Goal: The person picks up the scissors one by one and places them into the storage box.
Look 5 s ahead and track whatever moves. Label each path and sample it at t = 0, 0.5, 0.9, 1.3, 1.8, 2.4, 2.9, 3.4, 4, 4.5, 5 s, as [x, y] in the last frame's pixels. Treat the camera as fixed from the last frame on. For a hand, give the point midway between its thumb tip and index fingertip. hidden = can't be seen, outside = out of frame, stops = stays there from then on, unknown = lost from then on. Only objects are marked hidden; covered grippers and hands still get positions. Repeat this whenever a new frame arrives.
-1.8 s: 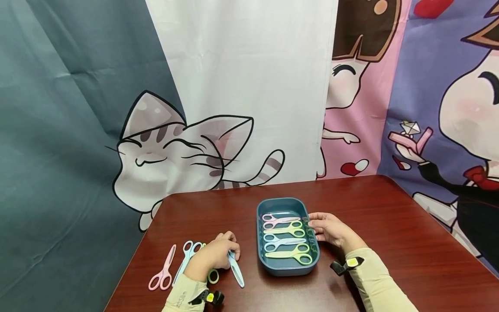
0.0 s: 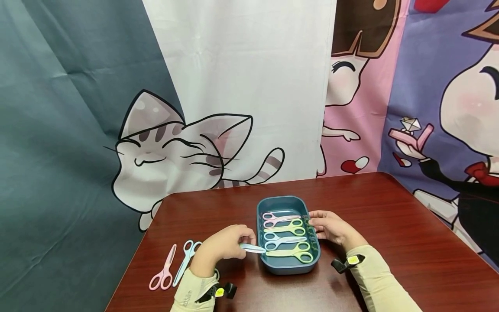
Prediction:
light blue scissors: [245, 247] [261, 241] [276, 240] [286, 242] [288, 247] [289, 251] [290, 251] [290, 252] [290, 251] [285, 252] [285, 252]
left hand: [245, 252] [263, 245] [282, 244] [291, 245] [293, 250] [293, 254] [292, 256] [292, 255] [292, 256] [270, 236] [212, 240]

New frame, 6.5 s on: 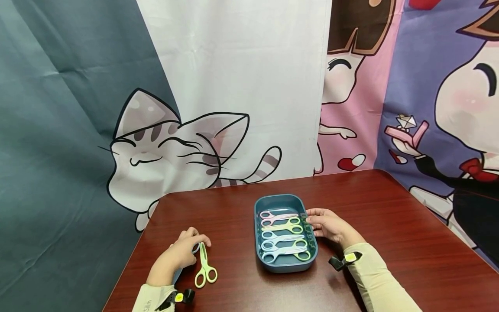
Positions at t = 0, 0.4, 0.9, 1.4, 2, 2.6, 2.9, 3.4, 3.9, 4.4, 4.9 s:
light green scissors: [204, 264] [205, 265] [208, 264] [214, 252] [232, 236] [254, 226] [263, 225] [277, 226] [286, 229] [287, 234] [288, 236]
left hand: [196, 255] [203, 261] [203, 266] [209, 254] [226, 238] [246, 229] [257, 228] [271, 228] [282, 234] [281, 238] [282, 238]

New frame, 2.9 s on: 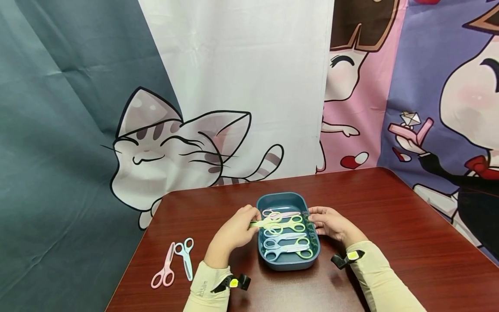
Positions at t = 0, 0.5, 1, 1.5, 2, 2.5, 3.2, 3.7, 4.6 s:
light green scissors: [265, 224] [279, 224] [288, 228] [289, 233] [290, 234] [291, 234] [291, 235] stops
left hand: [259, 227] [273, 226] [284, 232] [283, 236] [285, 236] [286, 235] [286, 236] [298, 250] [296, 241]

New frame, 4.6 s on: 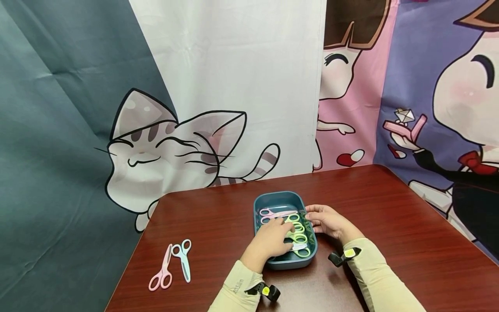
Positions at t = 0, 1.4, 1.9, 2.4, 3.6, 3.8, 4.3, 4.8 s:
light blue scissors: [184, 258] [187, 263] [191, 255] [196, 252] [252, 223] [262, 220] [279, 219] [283, 218]
left hand: [293, 240] [186, 263] [189, 260] [195, 256] [256, 227] [266, 224] [280, 221] [285, 220]

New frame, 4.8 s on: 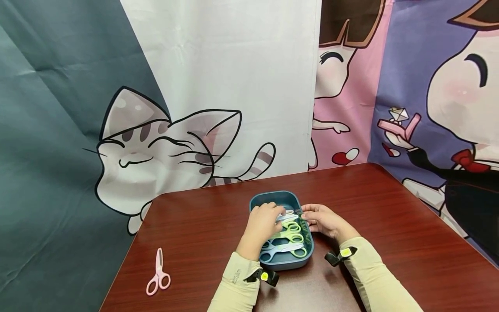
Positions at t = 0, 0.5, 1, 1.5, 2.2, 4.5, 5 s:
pink scissors: [159, 271] [159, 271] [159, 271] [159, 271] [159, 271] [175, 261] [196, 251]
left hand: [281, 220] [280, 223] [278, 226] [279, 226] [199, 215] [168, 251] [189, 242]

